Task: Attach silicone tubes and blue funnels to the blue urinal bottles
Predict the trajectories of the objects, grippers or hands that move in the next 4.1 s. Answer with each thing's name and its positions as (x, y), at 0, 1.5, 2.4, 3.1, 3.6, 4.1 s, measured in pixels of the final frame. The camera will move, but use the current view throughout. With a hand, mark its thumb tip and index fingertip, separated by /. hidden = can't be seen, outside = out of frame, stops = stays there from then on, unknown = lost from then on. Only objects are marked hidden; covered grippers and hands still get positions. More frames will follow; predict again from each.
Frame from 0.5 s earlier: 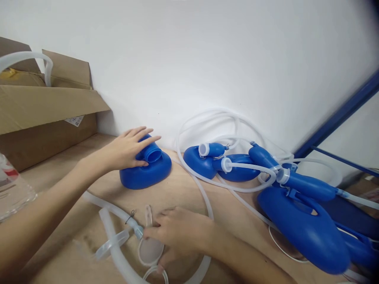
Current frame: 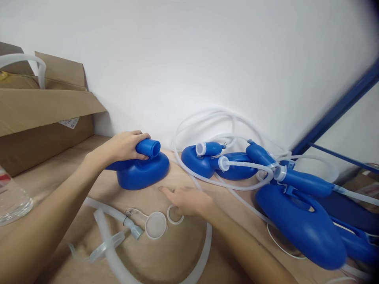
blue urinal bottle: (143, 173) (150, 182) (149, 184) (166, 180) (169, 178) (175, 183)
blue funnel with handle: (144, 148) (157, 156) (153, 159) (163, 153) (166, 151) (169, 148)
white plastic ring: (175, 214) (169, 155) (154, 171) (159, 164) (162, 160) hidden
left hand: (148, 156)/(149, 142) (162, 163)/(158, 150) (141, 162)/(164, 153) (150, 144)/(157, 138) unknown
right hand: (179, 205)/(163, 191) (165, 160)/(165, 137) (158, 174)/(160, 156) (161, 167)/(167, 159) (164, 166)/(170, 157) (166, 167)/(170, 158)

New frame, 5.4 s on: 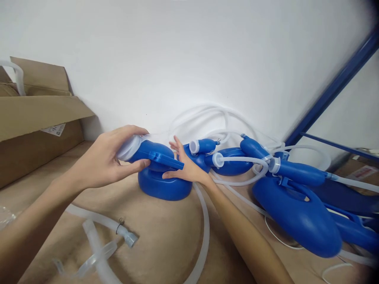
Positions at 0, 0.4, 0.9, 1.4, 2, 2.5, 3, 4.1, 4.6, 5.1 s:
blue funnel with handle: (153, 155) (162, 159) (160, 162) (166, 161) (154, 157) (162, 175) (164, 177) (163, 173) stops
white plastic ring: (134, 148) (138, 151) (134, 158) (134, 155) hidden hidden hidden hidden hidden hidden
translucent cap with strap: (129, 148) (136, 151) (130, 158) (131, 156) (127, 146) (142, 165) (143, 168) (145, 160) (149, 161) (147, 163)
left hand: (152, 158)/(150, 138) (158, 153)/(158, 136) (159, 164)/(153, 123) (148, 149)/(146, 121) (148, 142)/(146, 129) (159, 167)/(160, 145) (168, 167)/(169, 158) (162, 153)/(161, 162) (164, 154)/(172, 151) (165, 157)/(168, 160)
right hand: (162, 177)/(171, 135) (155, 171)/(153, 142) (162, 166)/(151, 150) (157, 177)/(157, 146) (163, 153)/(171, 129) (171, 144)/(158, 144) (164, 145)/(158, 151) (164, 159)/(161, 154) (172, 157)/(173, 156) (170, 162)/(179, 163)

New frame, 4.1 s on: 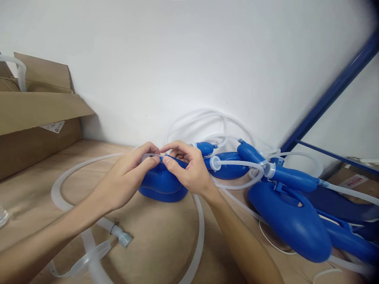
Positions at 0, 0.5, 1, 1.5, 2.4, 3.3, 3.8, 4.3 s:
blue urinal bottle: (163, 190) (163, 190) (163, 190) (163, 190) (163, 190) (162, 179) stops
blue funnel with handle: (160, 174) (166, 173) (161, 172) (159, 174) (149, 176) (134, 144) (96, 164) (119, 175)
translucent cap with strap: (144, 160) (147, 161) (145, 164) (147, 166) (145, 167) (111, 134) (73, 159) hidden
left hand: (161, 154)/(159, 163) (163, 155)/(171, 153) (164, 158)/(166, 161) (164, 159)/(170, 164) (164, 161)/(169, 166) (136, 133)/(128, 125) (103, 145)/(98, 153) (126, 154)/(118, 157)
right hand: (163, 159)/(159, 155) (170, 158)/(172, 157) (168, 163)/(177, 164) (170, 163)/(174, 170) (167, 165)/(172, 172) (166, 175)/(166, 150) (168, 173)/(163, 155) (173, 171)/(171, 170)

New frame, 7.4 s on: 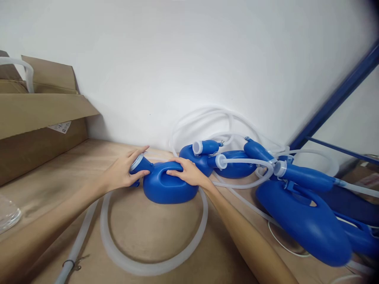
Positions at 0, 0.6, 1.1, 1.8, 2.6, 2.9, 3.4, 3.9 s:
silicone tube with lid: (154, 269) (152, 242) (155, 227) (153, 229) (151, 233) (152, 240) (151, 245) (151, 249)
left hand: (149, 170)/(148, 146) (150, 167)/(141, 159) (150, 159)/(146, 147) (157, 159)/(149, 145) (154, 162)/(159, 157) (155, 160)/(156, 158) (156, 157)/(157, 158) (156, 156)/(157, 154)
right hand: (166, 172)/(165, 164) (169, 168)/(170, 161) (167, 168)/(170, 162) (168, 170)/(169, 165) (162, 152)/(161, 160) (159, 159)/(157, 163) (157, 160)/(157, 163) (155, 163)/(156, 163)

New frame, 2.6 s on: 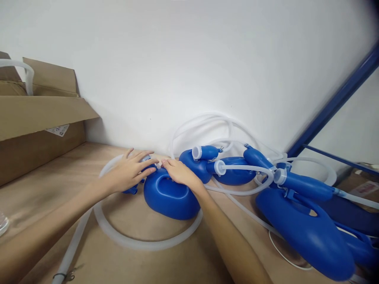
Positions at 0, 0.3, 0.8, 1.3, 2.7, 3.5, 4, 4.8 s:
blue urinal bottle: (171, 195) (172, 196) (172, 196) (172, 196) (173, 196) (179, 195) stops
blue funnel with handle: (130, 188) (130, 188) (130, 188) (130, 188) (130, 188) (130, 188) (125, 175) (101, 117)
silicone tube with lid: (149, 245) (151, 253) (151, 259) (151, 264) (151, 270) (150, 268) (150, 268) (146, 260)
left hand: (154, 168)/(159, 163) (155, 166)/(156, 164) (156, 163)/(157, 163) (156, 161)/(157, 159) (157, 161)/(156, 159) (130, 158)/(132, 147) (117, 175)/(121, 171) (113, 128)/(97, 111)
right hand: (162, 157)/(161, 166) (159, 165)/(157, 169) (157, 166)/(157, 169) (155, 169)/(156, 169) (152, 170)/(154, 167) (162, 181)/(160, 167) (158, 180)/(158, 168) (41, 246)/(48, 238)

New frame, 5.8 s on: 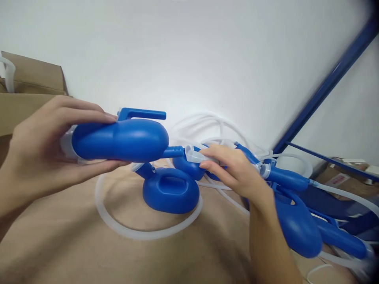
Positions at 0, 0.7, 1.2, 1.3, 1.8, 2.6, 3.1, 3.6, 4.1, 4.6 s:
blue funnel with handle: (109, 126) (151, 157) (160, 166) (161, 168) (151, 178) (150, 161) (153, 157) (161, 156) (169, 160) (164, 157)
translucent cap with strap: (65, 134) (107, 162) (126, 172) (127, 174) (115, 190) (105, 167) (109, 160) (119, 172) (123, 178) (117, 173)
silicone tube with lid: (148, 234) (150, 231) (155, 228) (155, 229) (148, 234) (150, 238) (152, 238) (152, 233) stops
wire hose clamp: hidden hidden hidden hidden hidden (196, 143) (196, 139) (208, 139) (208, 139) (195, 136)
right hand: (203, 164)/(197, 162) (197, 156)/(203, 173) (195, 155)/(190, 164) (195, 158)/(189, 165) (190, 164)/(185, 169) (205, 145)/(192, 138) (202, 147)/(201, 137) (199, 143)/(211, 136) (200, 142)/(211, 135) (200, 140)/(198, 129)

